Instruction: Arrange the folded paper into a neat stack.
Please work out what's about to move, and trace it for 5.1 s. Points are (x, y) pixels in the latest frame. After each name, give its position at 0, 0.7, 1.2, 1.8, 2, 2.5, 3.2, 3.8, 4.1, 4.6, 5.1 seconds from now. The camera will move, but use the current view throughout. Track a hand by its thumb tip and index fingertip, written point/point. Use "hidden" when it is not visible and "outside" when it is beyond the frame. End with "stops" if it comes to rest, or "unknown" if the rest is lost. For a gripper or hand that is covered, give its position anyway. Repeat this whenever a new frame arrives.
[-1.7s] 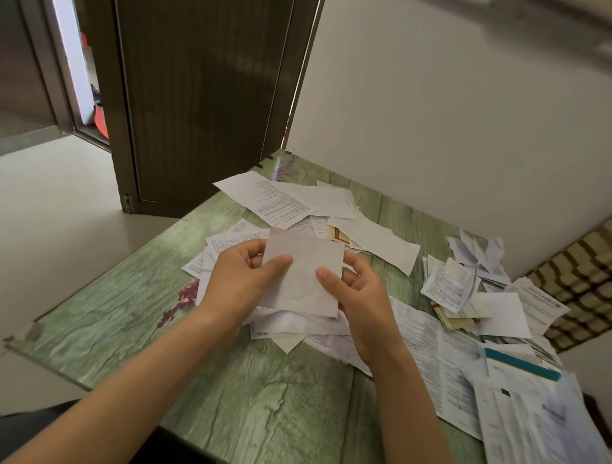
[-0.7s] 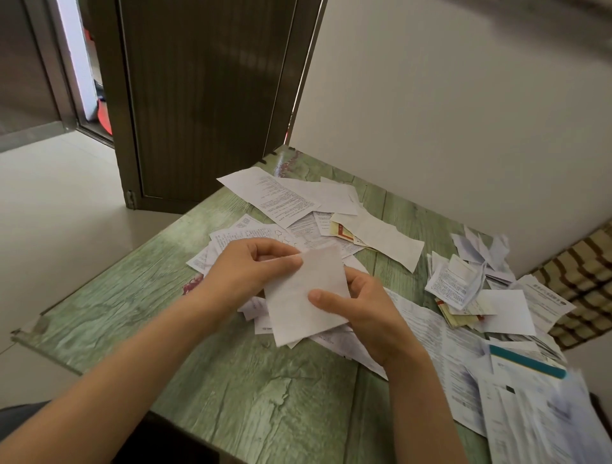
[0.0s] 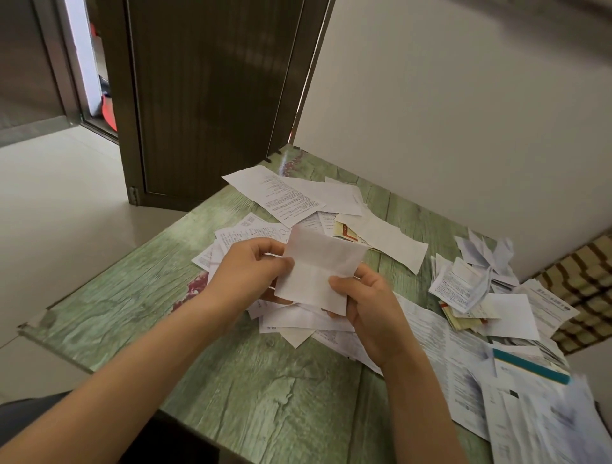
small blank white folded paper: (318, 270) (311, 286) (308, 290) (454, 262) (458, 280) (449, 277) stops
densely printed white leaflet: (251, 232) (251, 232) (251, 232) (251, 232) (251, 232) (251, 232) (292, 259) (353, 221) (309, 221) (305, 257) (330, 277)
left hand: (292, 260)/(298, 259) (297, 258)/(301, 265) (299, 258)/(302, 268) (281, 243)/(288, 248) (298, 255)/(306, 259) (295, 255)/(302, 253) (299, 283)/(297, 266) (311, 240)/(303, 251) (309, 233)/(315, 235) (297, 253)/(307, 240) (295, 277)/(307, 274)
right hand: (329, 279)/(321, 261) (350, 271)/(329, 255) (326, 276)/(324, 279) (478, 288)/(483, 283) (463, 306)/(465, 297) (447, 301)/(445, 284) (319, 301)/(303, 270) (351, 258)/(343, 238) (331, 269)/(313, 238) (339, 257)/(342, 247) (348, 276)/(343, 269)

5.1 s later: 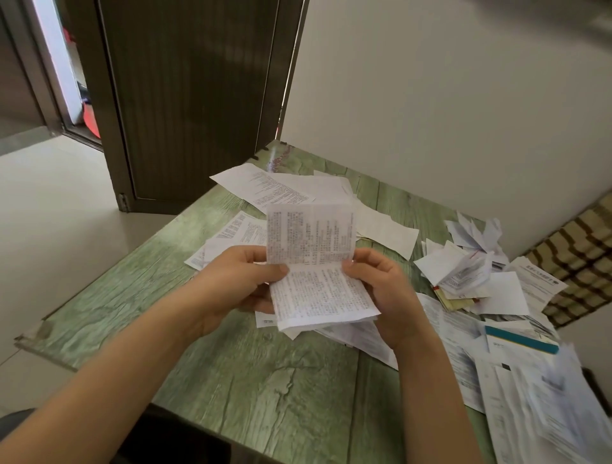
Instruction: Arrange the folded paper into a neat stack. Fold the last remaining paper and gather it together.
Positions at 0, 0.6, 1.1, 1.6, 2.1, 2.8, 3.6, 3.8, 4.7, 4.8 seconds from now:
densely printed white leaflet: (314, 265) (300, 286) (305, 317) (323, 299) (315, 287) (321, 311) (315, 322) (306, 313) (254, 292) (268, 302)
left hand: (288, 270)/(299, 267) (281, 255)/(288, 263) (295, 267)/(301, 285) (273, 252)/(280, 269) (297, 268)/(294, 269) (300, 264)/(303, 281) (303, 265)/(304, 276) (294, 251)/(298, 260) (254, 226)/(257, 237) (273, 240)/(276, 248)
right hand: (340, 265)/(334, 259) (348, 263)/(339, 269) (303, 276)/(301, 278) (325, 263)/(324, 266) (336, 261)/(333, 263) (322, 255)/(320, 259) (310, 265)/(309, 279) (303, 265)/(300, 279) (309, 260)/(294, 274) (279, 280)/(275, 285)

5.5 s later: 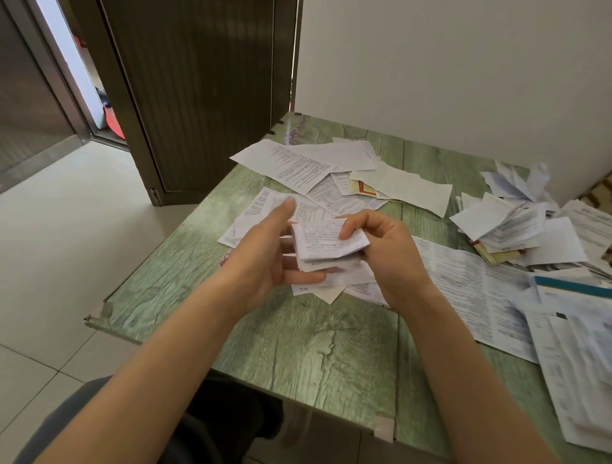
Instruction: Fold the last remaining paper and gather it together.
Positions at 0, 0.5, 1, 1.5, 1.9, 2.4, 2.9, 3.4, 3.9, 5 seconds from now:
densely printed white leaflet: (327, 243) (327, 247) (334, 250) (336, 264) (332, 262) (325, 258) (329, 251) (525, 182) (512, 220) (462, 212)
left hand: (301, 206)/(324, 227) (325, 242)/(327, 238) (331, 254)/(339, 253) (328, 233)/(327, 248) (311, 232)/(321, 244) (316, 226)/(311, 224) (321, 218)/(316, 236) (297, 210)/(305, 225) (301, 214)/(312, 228) (312, 230)/(310, 211)
right hand: (344, 240)/(340, 240) (335, 223)/(326, 231) (329, 232)/(326, 234) (328, 242)/(329, 243) (330, 242)/(328, 243) (324, 239)/(322, 241) (349, 236)/(355, 242) (526, 208)/(523, 211) (515, 231)/(530, 231) (399, 211)/(398, 208)

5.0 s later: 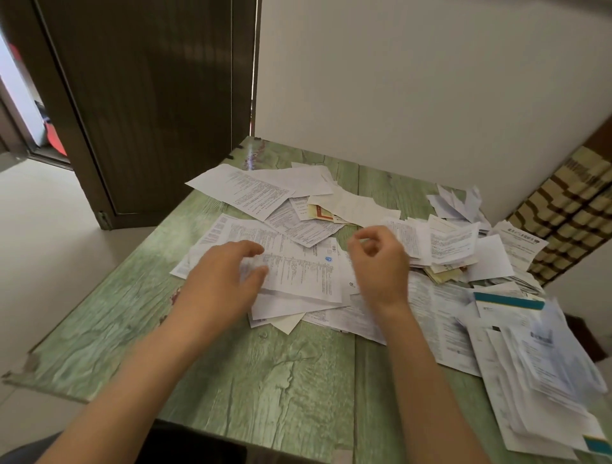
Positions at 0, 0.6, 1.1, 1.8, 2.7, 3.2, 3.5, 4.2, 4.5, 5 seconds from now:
printed leaflet with blue logo: (287, 262) (275, 250) (268, 196) (279, 252) (295, 302) (299, 295) (289, 303) (297, 294) (287, 269) (286, 284)
left hand: (268, 259)/(266, 239) (276, 260)/(272, 258) (236, 207)/(238, 242) (239, 246)/(256, 245) (272, 263)/(275, 260) (270, 259)/(273, 264) (264, 245)/(271, 250) (274, 253)/(279, 258) (269, 257)/(274, 259) (263, 238)/(283, 256)
right hand: (352, 237)/(351, 234) (342, 232)/(338, 230) (352, 240)/(351, 221) (308, 258)/(295, 244) (305, 274)/(303, 266) (309, 249)/(300, 247) (297, 260)/(292, 255) (301, 252)/(300, 245) (297, 260)/(291, 248) (302, 269)/(292, 273)

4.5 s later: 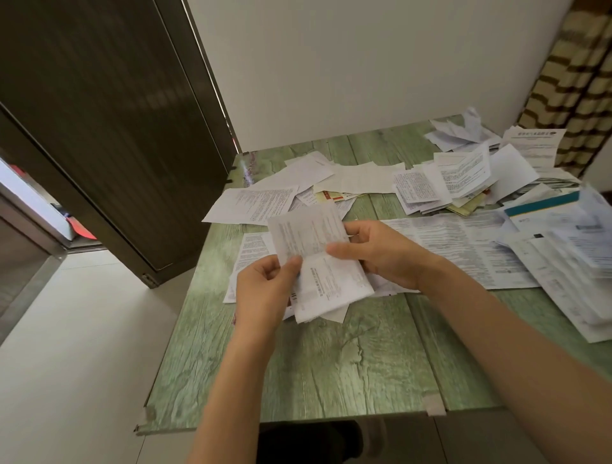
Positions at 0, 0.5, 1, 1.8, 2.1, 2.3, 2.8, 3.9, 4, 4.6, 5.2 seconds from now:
printed leaflet with blue logo: (318, 260) (322, 273) (331, 280) (413, 179) (422, 182) stops
leaflet with bold heading and blank back: (278, 244) (278, 244) (278, 244) (278, 244) (278, 244) (278, 244) (324, 259) (315, 248) (318, 250) (328, 273) (331, 265)
left hand: (299, 255)/(304, 256) (287, 242)/(311, 250) (314, 254)/(322, 262) (264, 249)/(286, 260) (292, 250)/(306, 254) (296, 252)/(306, 253) (354, 293)/(323, 252) (293, 252)/(293, 244) (287, 253)/(293, 247) (284, 262)/(283, 252) (301, 249)/(296, 243)
right hand: (324, 249)/(315, 240) (333, 254)/(324, 261) (321, 252)/(319, 256) (440, 183)/(444, 179) (446, 191)/(449, 186) (445, 191)/(444, 184) (370, 223)/(355, 221) (338, 236)/(327, 228) (338, 234)/(326, 227) (350, 232)/(331, 239) (334, 239)/(334, 239)

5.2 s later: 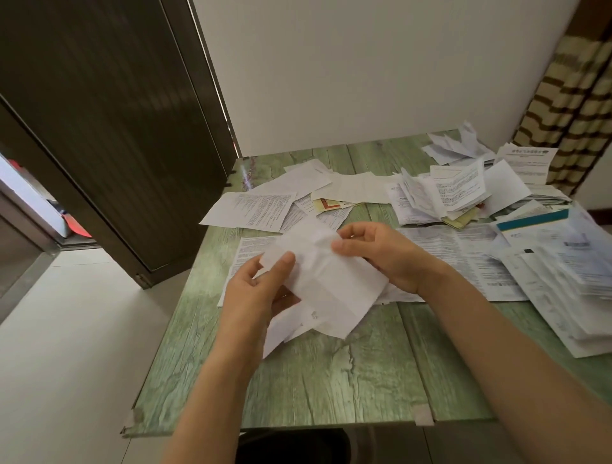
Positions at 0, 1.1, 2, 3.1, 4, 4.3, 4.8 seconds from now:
leaflet with bold heading and blank back: (325, 273) (315, 275) (318, 298) (318, 296) (321, 254) (410, 157) (411, 197)
left hand: (296, 255)/(292, 250) (280, 251)/(312, 264) (307, 273)/(312, 283) (292, 264)/(300, 271) (281, 255)/(290, 255) (288, 250)/(299, 247) (295, 250)/(300, 243)
right hand: (330, 247)/(330, 247) (335, 258)/(326, 266) (313, 271)/(315, 272) (319, 268)/(320, 271) (349, 234)/(341, 224) (440, 177)/(438, 165) (424, 213)/(425, 205)

